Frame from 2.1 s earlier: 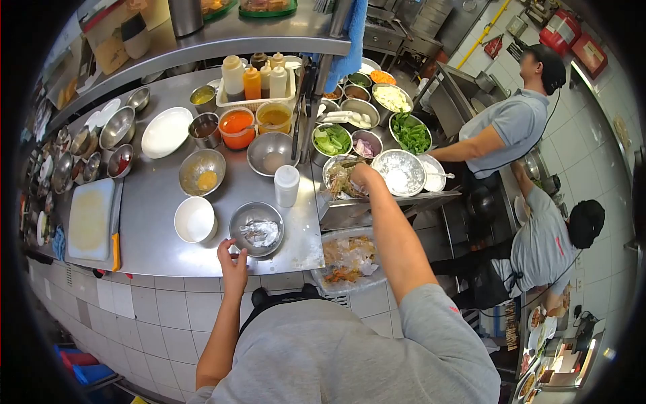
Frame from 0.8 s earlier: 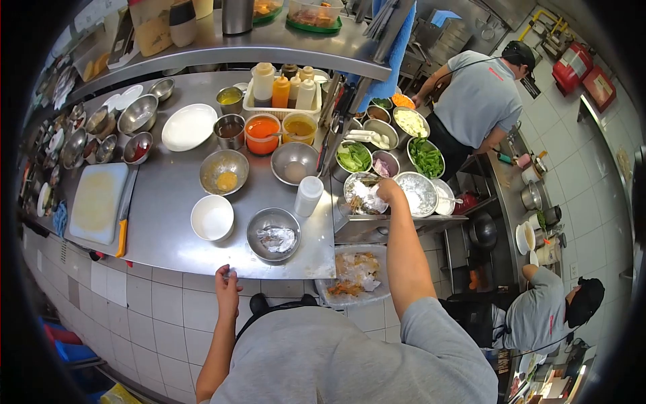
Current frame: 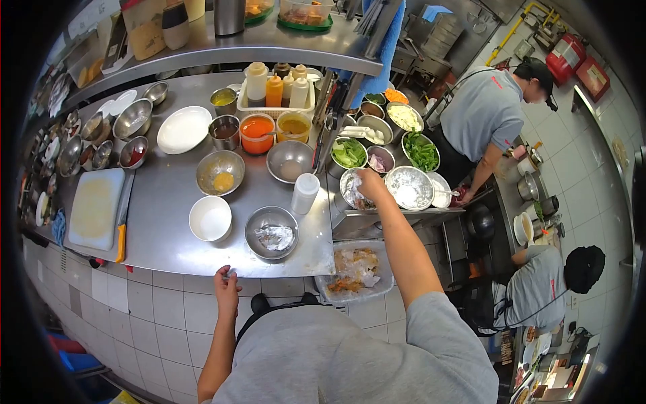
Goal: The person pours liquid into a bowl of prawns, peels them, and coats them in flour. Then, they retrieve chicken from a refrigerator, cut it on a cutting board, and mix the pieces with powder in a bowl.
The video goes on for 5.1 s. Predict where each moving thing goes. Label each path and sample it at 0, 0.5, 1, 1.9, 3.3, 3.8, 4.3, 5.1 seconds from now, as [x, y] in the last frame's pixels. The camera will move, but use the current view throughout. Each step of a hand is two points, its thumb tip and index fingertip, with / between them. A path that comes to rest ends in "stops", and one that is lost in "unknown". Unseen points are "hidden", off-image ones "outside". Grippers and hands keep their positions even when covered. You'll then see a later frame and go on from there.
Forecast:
small steel bowl: [272, 232] [272, 232] [272, 232] [272, 232] [272, 232] [272, 232] [287, 234] [288, 231]
bunch of flour-coated prawns: hidden hidden hidden [369, 191] [357, 196] [363, 186] [285, 238] [281, 237]
left hand: [234, 274]/[229, 268] [232, 275]/[227, 269] [232, 273]/[226, 267] [231, 273]/[227, 267] [229, 269]/[226, 264] [258, 248]/[250, 239] [275, 253]/[265, 239] [248, 267]/[241, 257]
right hand: [363, 185]/[359, 172] [358, 189]/[356, 174] [352, 182]/[350, 178] [367, 181]/[363, 173] [353, 187]/[356, 174] [365, 177]/[360, 171] [306, 229]/[303, 216] [363, 186]/[359, 174]

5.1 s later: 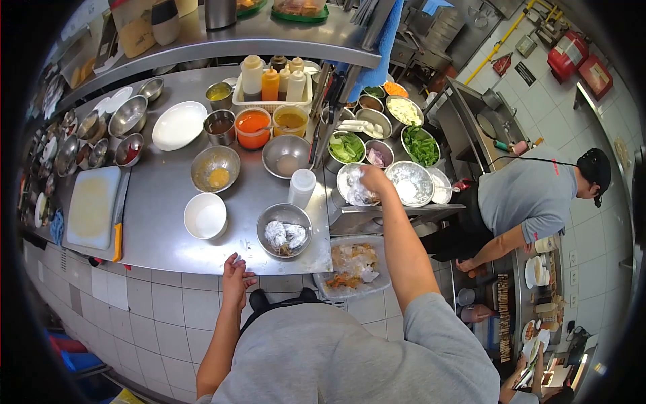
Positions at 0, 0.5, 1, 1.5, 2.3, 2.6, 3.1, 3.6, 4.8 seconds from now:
bunch of flour-coated prawns: hidden hidden [370, 182] [360, 189] [357, 188] [357, 183] [367, 180] [353, 167] [363, 175]
left hand: [243, 265]/[237, 255] [240, 269]/[233, 257] [234, 267]/[228, 256] [235, 266]/[229, 255] [257, 254]/[250, 237] [345, 205]/[341, 187] [369, 184]/[371, 177] [364, 161]/[361, 162] [357, 162]/[365, 163]
right hand: [361, 181]/[357, 169] [359, 183]/[349, 171] [366, 175]/[360, 167] [358, 174]/[356, 172] [353, 182]/[357, 174] [363, 173]/[365, 166] [375, 179]/[369, 169] [362, 196]/[359, 193] [377, 180]/[372, 170]

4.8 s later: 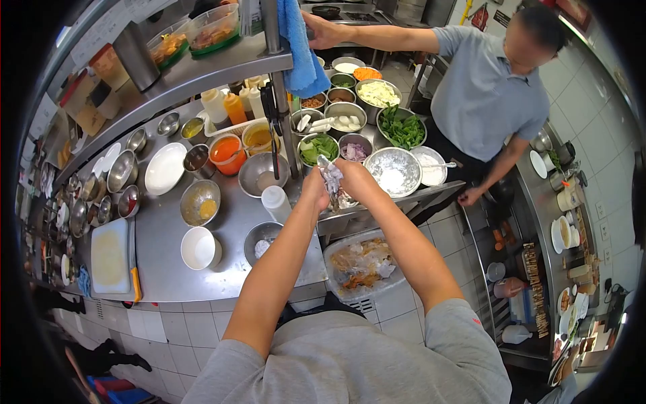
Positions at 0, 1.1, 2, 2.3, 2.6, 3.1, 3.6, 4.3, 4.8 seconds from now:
bunch of flour-coated prawns: [329, 178] [324, 177] [298, 173] [295, 172] [309, 173] [312, 176] [311, 179] [304, 188] [261, 245]
left hand: [323, 165]/[331, 165] [319, 167]/[326, 165] [303, 165]/[301, 162] [299, 164]/[296, 159] [312, 165]/[307, 164] [313, 168]/[310, 166] [310, 168]/[309, 165] [297, 174]/[304, 171] [263, 239]/[262, 232]
right hand: [343, 180]/[336, 171] [335, 191]/[335, 176] [339, 199]/[331, 194] [338, 195]/[331, 190] [329, 179]/[324, 168] [331, 184]/[325, 174] [328, 195]/[328, 181] [324, 204]/[326, 193] [282, 253]/[280, 238]

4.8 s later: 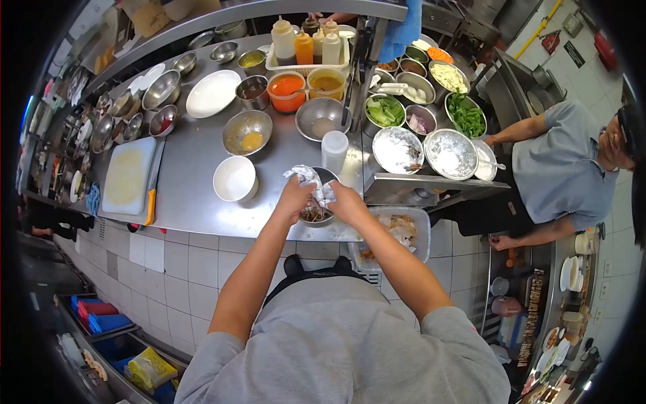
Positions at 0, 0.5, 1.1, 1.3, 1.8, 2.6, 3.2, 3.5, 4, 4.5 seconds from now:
bunch of flour-coated prawns: [412, 160] [412, 160] hidden hidden hidden [385, 148] [397, 139] [402, 142] [405, 138] [392, 133]
left hand: [315, 182]/[314, 176] [316, 192]/[309, 181] [305, 210]/[306, 200] [287, 214]/[289, 204] [274, 221]/[278, 214] [265, 222]/[269, 214] [305, 209]/[311, 199] [366, 165]/[370, 162] [399, 127]/[400, 128] [396, 133]/[396, 127]
right hand: [331, 202]/[332, 186] [400, 162]/[403, 151] [394, 154]/[395, 145] [389, 157]/[389, 143] [391, 152]/[393, 142] [388, 147]/[389, 133] [397, 140]/[403, 127] [401, 136]/[408, 125] [411, 136]/[407, 123] [407, 159]/[401, 152]

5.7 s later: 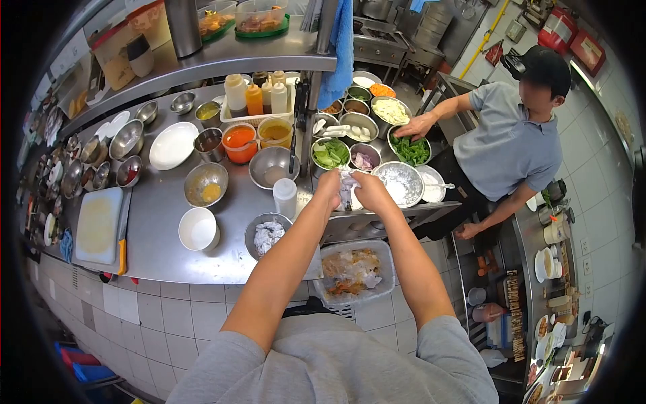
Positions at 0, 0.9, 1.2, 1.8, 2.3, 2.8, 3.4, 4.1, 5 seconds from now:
small steel bowl: [268, 237] [268, 237] [268, 237] [270, 241] [266, 250] [190, 348] [158, 398] [109, 393] hidden
bunch of flour-coated prawns: [346, 187] [281, 236] [273, 236] [261, 240] [260, 250] [183, 351] [151, 397] [102, 390] hidden
left hand: [340, 169]/[347, 170] [281, 237]/[280, 223] [265, 235]/[261, 229] [255, 260]/[251, 262] [252, 268]/[249, 265] [194, 367]/[191, 363] outside [116, 402]/[117, 402] unknown
right hand: [358, 187]/[353, 173] [347, 191]/[349, 179] [343, 189]/[347, 177] [278, 233]/[270, 227] [277, 238]/[272, 227] [264, 307]/[262, 305] [263, 328]/[267, 326] [85, 303]/[86, 300] [66, 279]/[66, 281]

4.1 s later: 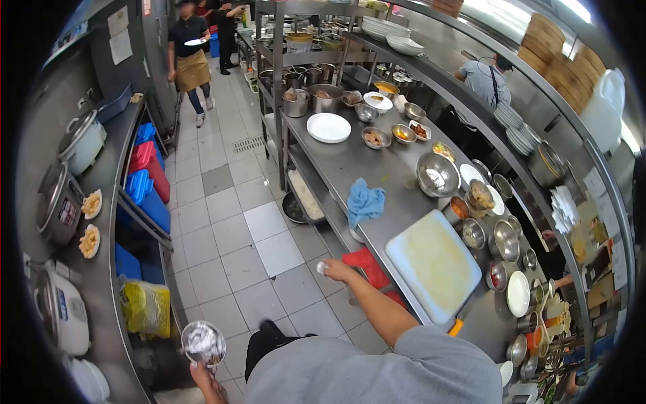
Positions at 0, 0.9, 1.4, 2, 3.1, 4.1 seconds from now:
small steel bowl: [203, 343] [219, 130] [208, 100] [216, 60] [278, 27] hidden
bunch of flour-coated prawns: [202, 339] [219, 120] [209, 92] [216, 54] [278, 27] hidden
left hand: [202, 361]/[198, 357] [208, 136]/[209, 135] [201, 104]/[202, 103] [210, 62]/[211, 62] [276, 30]/[276, 30] [261, 24]/[263, 25]
right hand: [324, 274]/[323, 268] [283, 179]/[280, 179] [235, 97]/[235, 99] [251, 88]/[252, 89] [234, 79]/[235, 81] [203, 83]/[202, 86]

